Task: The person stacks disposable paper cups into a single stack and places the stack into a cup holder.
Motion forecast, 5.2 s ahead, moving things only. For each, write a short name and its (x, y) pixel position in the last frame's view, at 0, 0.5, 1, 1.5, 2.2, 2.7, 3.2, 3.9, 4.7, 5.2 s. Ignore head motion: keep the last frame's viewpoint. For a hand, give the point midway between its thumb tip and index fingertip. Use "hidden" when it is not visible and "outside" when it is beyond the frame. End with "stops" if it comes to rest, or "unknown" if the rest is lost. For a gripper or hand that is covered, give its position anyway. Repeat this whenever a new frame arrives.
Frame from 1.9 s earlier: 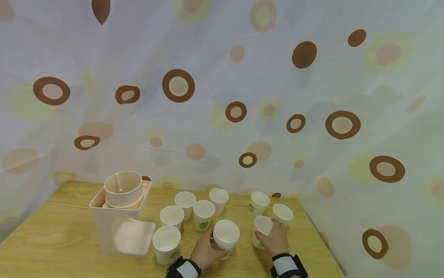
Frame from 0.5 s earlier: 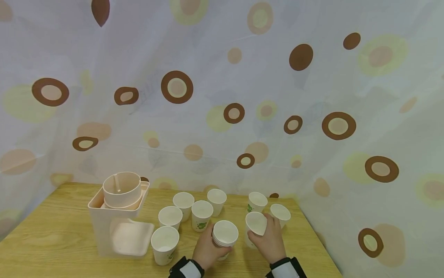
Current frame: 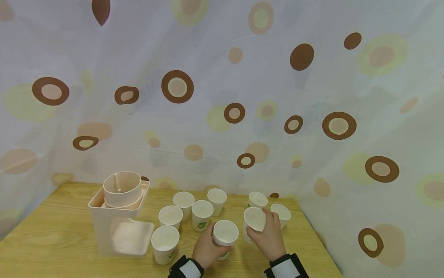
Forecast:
white paper cup with green logo: (253, 224) (250, 219) (244, 216) (239, 217) (232, 217) (225, 222) (224, 224) (224, 226) stops
right hand: (259, 215) (255, 210) (249, 208) (243, 209) (236, 210) (230, 214) (229, 216) (229, 219) stops

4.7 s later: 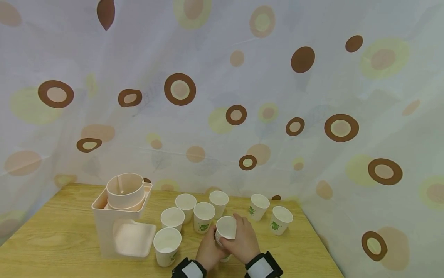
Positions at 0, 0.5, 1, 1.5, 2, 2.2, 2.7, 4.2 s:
stack of white paper cups: (223, 246) (224, 245) (225, 245) (226, 244) (227, 244) (226, 243) (228, 240) (232, 237)
right hand: (231, 224) (232, 222) (233, 222) (234, 221) (234, 223) (234, 224) (248, 214) (285, 214)

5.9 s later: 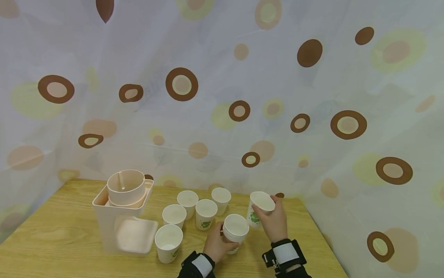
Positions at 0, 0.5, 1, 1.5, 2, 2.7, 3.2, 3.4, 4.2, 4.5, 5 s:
white paper cup with green logo: (260, 208) (254, 210) (248, 211) (246, 212) (244, 213) (240, 218) (237, 222) (237, 222) (236, 226) (236, 226) (232, 228)
right hand: (266, 198) (258, 199) (253, 201) (251, 203) (249, 203) (244, 210) (242, 214) (242, 215) (241, 220) (240, 220) (248, 207)

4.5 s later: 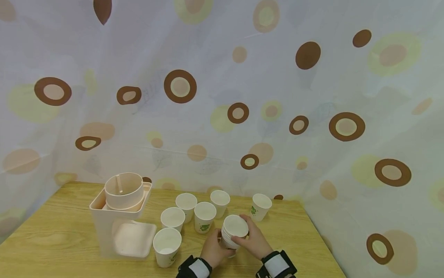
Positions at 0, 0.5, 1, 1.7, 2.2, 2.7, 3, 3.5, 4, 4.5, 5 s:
white paper cup with green logo: (260, 207) (260, 207) (259, 205) (258, 203) (258, 206) (251, 208) (251, 209) (255, 216) (258, 222) (261, 224) (257, 224)
right hand: (239, 222) (247, 210) (268, 198) (264, 200) (265, 200) (259, 201) (259, 203) (263, 208) (264, 212) (266, 213) (262, 212)

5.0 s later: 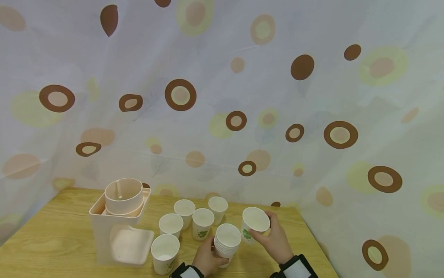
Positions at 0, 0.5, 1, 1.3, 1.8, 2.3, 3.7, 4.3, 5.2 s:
white paper cup with green logo: (254, 224) (254, 223) (245, 221) (240, 221) (233, 226) (230, 229) (229, 233) (228, 234) (228, 237)
right hand: (259, 217) (258, 215) (249, 215) (245, 215) (238, 219) (236, 222) (234, 227) (234, 229) (233, 232)

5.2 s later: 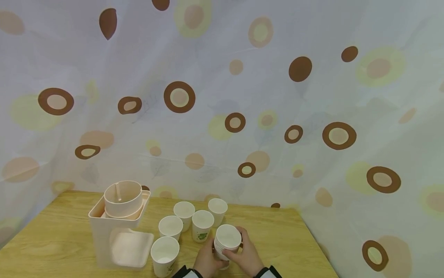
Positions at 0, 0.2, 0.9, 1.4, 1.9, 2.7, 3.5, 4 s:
white paper cup with green logo: (164, 256) (164, 256) (169, 254) (169, 254) (171, 255) (180, 253) (192, 235) (201, 228)
left hand: (229, 247) (221, 248) (177, 244) (178, 245) (179, 248) (188, 241) (201, 227) (209, 219)

